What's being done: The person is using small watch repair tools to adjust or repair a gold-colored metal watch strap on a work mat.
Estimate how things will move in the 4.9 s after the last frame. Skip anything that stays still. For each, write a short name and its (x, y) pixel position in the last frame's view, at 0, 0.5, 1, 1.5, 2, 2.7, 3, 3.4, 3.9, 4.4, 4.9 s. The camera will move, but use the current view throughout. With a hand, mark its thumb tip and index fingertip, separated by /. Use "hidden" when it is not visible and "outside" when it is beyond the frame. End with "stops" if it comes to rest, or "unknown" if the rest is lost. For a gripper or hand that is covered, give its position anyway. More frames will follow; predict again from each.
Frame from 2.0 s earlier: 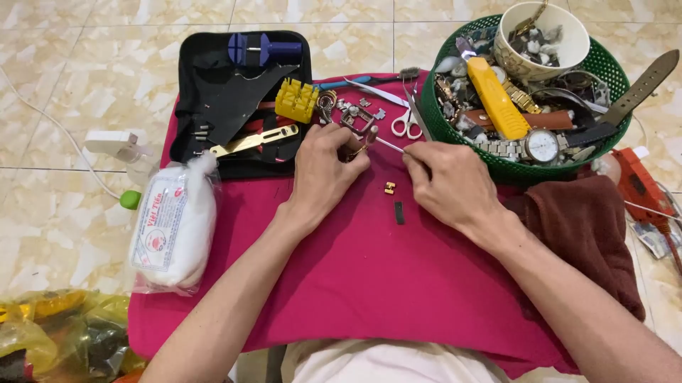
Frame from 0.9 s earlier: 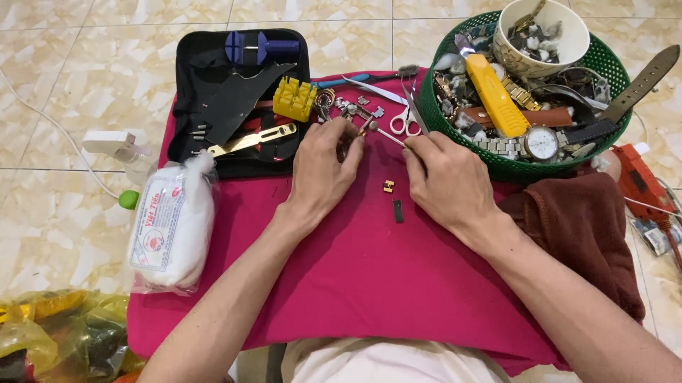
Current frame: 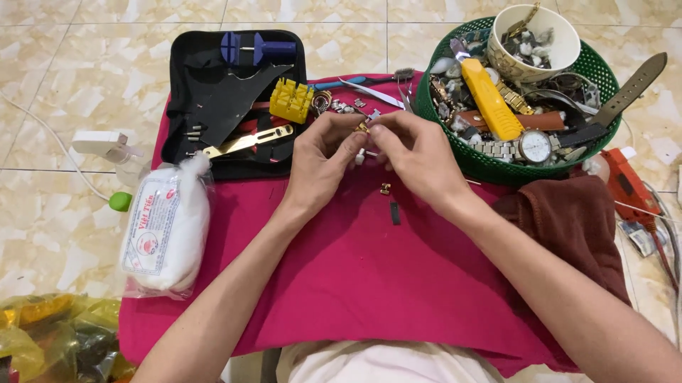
gold metal-strap watch: (359, 129) (364, 134) (365, 131) (329, 153) (329, 149) (352, 149) (355, 142) (354, 135) (348, 134) (337, 151) (342, 152)
gold strap link: (385, 189) (385, 189) (385, 189) (385, 189) (385, 189) (385, 189) (385, 189) (380, 176) (375, 162) (370, 149) (368, 151)
left hand: (365, 136)/(364, 118) (363, 140)/(368, 127) (359, 141)/(364, 126) (324, 116)/(328, 101) (294, 110)/(303, 100) (370, 160)/(362, 130) (372, 157)/(366, 132) (361, 141)/(367, 133) (350, 134)/(359, 127) (357, 148)/(364, 136) (361, 157)/(363, 142)
right hand: (375, 133)/(366, 127) (377, 132)/(372, 134) (380, 130)/(375, 132) (358, 157)/(356, 145) (354, 170)/(346, 164) (377, 139)/(372, 123) (377, 138)/(375, 123) (392, 164)/(380, 159) (393, 192)/(384, 181) (379, 156)/(367, 143) (377, 166)/(370, 143)

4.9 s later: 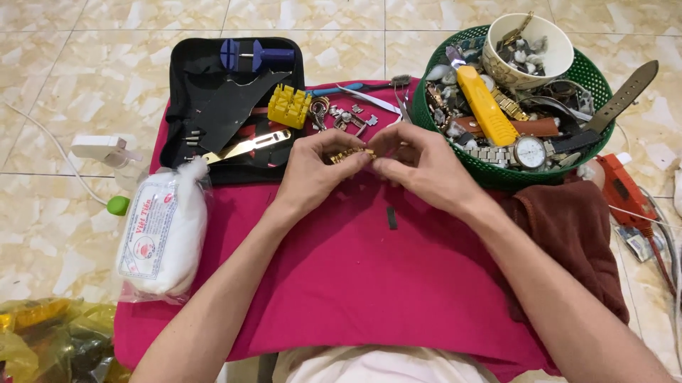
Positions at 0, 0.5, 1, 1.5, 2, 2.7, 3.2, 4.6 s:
gold strap link: (371, 154) hidden hidden hidden (380, 171) (384, 171) (384, 171) (383, 154)
small dark strip: (391, 218) (385, 202) hidden hidden hidden (407, 201) stops
right hand: (378, 169)/(372, 146) (402, 201)/(384, 196) (403, 202)/(391, 200) (395, 212)/(389, 209) (393, 186)/(392, 185) (384, 140)/(378, 132) (387, 144)/(382, 130) (392, 166)/(381, 150)

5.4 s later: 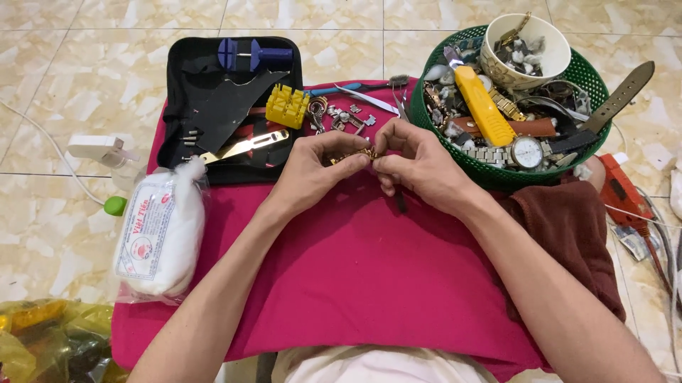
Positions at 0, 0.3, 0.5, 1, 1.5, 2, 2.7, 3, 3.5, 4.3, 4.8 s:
left hand: (366, 162)/(368, 144) (365, 165)/(368, 148) (361, 163)/(366, 149) (368, 165)/(368, 146) (367, 158)/(368, 143) (369, 160)/(371, 145) (353, 148)/(363, 132) (359, 154)/(363, 137) (371, 161)/(364, 140) stops
right hand: (378, 164)/(377, 150) (377, 167)/(374, 155) (382, 160)/(377, 147) (382, 164)/(378, 150) (396, 147)/(386, 143) (380, 147)/(376, 149) (382, 147)/(380, 140) (384, 154)/(378, 138) (383, 156)/(375, 133) (378, 153)/(376, 133) (376, 156)/(364, 142)

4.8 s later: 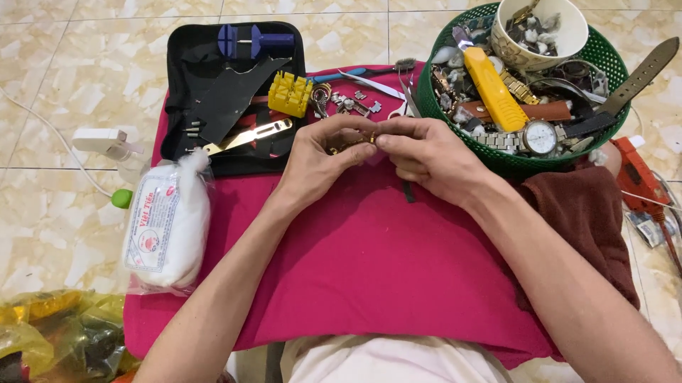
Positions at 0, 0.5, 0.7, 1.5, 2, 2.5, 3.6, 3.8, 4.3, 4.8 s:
gold metal-strap watch: (340, 148) (340, 154) (343, 151) (341, 154) (340, 153) (341, 145) (358, 140) (360, 140) (343, 148) (346, 145)
left hand: (377, 152)/(376, 125) (374, 153)/(372, 130) (369, 152)/(369, 130) (371, 152)/(373, 131) (371, 153)/(371, 127) (358, 145)/(361, 131) (361, 146)/(367, 132) stops
right hand: (378, 144)/(365, 130) (378, 142)/(373, 140) (379, 143)/(378, 141) (385, 134)/(382, 136) (380, 136)/(380, 138) (382, 135)/(380, 137) (383, 134)/(376, 138) (381, 138)/(376, 142) (382, 137)/(374, 141) (387, 131)/(373, 133)

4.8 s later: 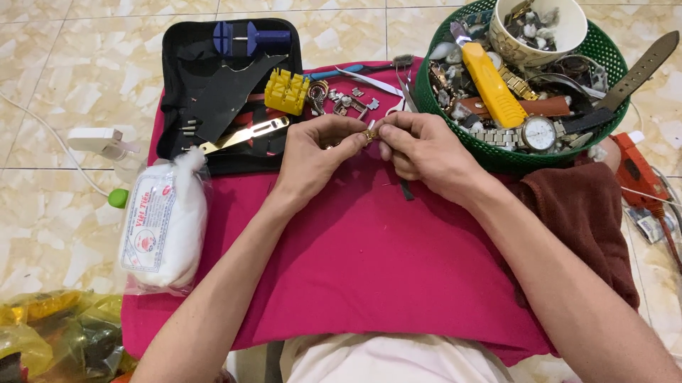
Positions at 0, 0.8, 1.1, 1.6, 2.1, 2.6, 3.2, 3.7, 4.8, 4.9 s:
gold metal-strap watch: (343, 143) (341, 144) (342, 140) (349, 141) (358, 142) (352, 141) (343, 153) (342, 151) (352, 158) (353, 159)
left hand: (361, 142)/(365, 126) (363, 143)/(365, 126) (360, 139)/(364, 125) (362, 139)/(364, 121) (362, 139)/(363, 121) (365, 144)/(364, 120) (362, 154)/(364, 128) (360, 153)/(363, 127) (366, 161)/(378, 130) (365, 162)/(377, 129)
right hand: (384, 128)/(371, 130) (377, 135)/(373, 128) (380, 131)/(376, 121) (381, 139)/(376, 124) (381, 139)/(371, 125) (388, 141)/(370, 135) (403, 152)/(379, 145) (402, 163)/(389, 160) (385, 148)/(379, 137) (385, 149)/(378, 144)

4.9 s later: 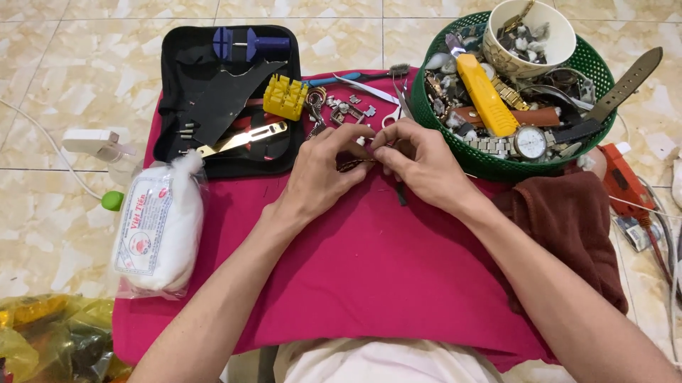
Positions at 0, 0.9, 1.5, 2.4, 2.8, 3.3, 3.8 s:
left hand: (363, 166)/(375, 134) (365, 168)/(372, 134) (362, 166)/(366, 133) (360, 164)/(354, 120) (361, 164)/(356, 116) stops
right hand: (382, 154)/(375, 148) (377, 159)/(370, 156) (399, 145)/(383, 144) (394, 145)/(394, 147) stops

